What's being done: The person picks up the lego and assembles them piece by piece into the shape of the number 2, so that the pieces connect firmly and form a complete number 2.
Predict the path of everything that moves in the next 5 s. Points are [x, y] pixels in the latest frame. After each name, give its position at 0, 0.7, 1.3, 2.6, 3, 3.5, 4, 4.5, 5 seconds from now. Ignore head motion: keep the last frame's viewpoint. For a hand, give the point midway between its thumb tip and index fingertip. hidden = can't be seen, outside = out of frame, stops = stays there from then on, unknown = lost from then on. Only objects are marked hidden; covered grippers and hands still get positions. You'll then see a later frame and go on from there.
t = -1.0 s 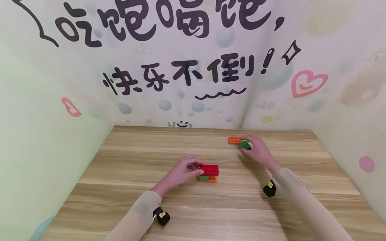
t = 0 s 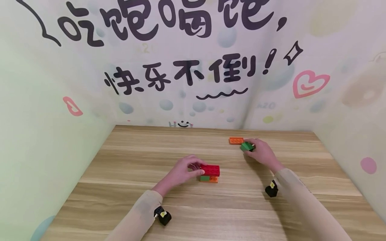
green square lego brick: [247, 147] [245, 145] [240, 145] [228, 151] [225, 153] [221, 158] [220, 159] stops
right hand: [244, 146] [244, 145] [239, 145] [227, 150] [224, 153] [221, 158] [219, 160] stops

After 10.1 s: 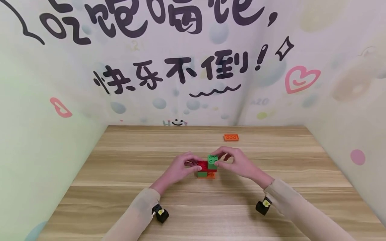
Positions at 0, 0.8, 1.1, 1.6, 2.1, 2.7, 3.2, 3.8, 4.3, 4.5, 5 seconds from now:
right hand: [212, 160] [212, 159] [216, 151] [227, 137] [231, 132] [232, 133] [233, 135] [232, 137] stops

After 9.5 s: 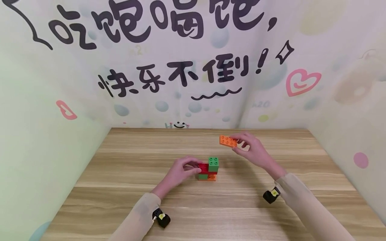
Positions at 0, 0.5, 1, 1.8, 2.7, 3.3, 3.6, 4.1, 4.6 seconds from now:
flat orange lego plate: [228, 141] [225, 143] [220, 146] [215, 151] [210, 158] stops
right hand: [230, 143] [227, 144] [223, 149] [219, 152] [213, 159] stops

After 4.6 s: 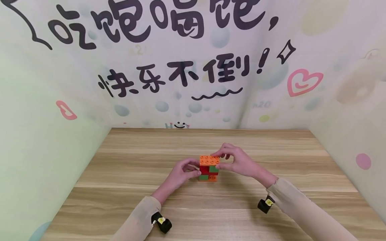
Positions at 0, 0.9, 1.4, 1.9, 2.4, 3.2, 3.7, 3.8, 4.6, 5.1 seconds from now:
green square lego brick: [213, 169] [213, 169] [213, 169] [213, 169] [213, 169] [213, 169] [213, 170] [213, 169] [213, 162] [212, 158]
flat orange lego plate: [209, 161] [209, 161] [209, 161] [209, 161] [209, 161] [209, 161] [209, 161] [208, 161] [208, 153] [208, 149]

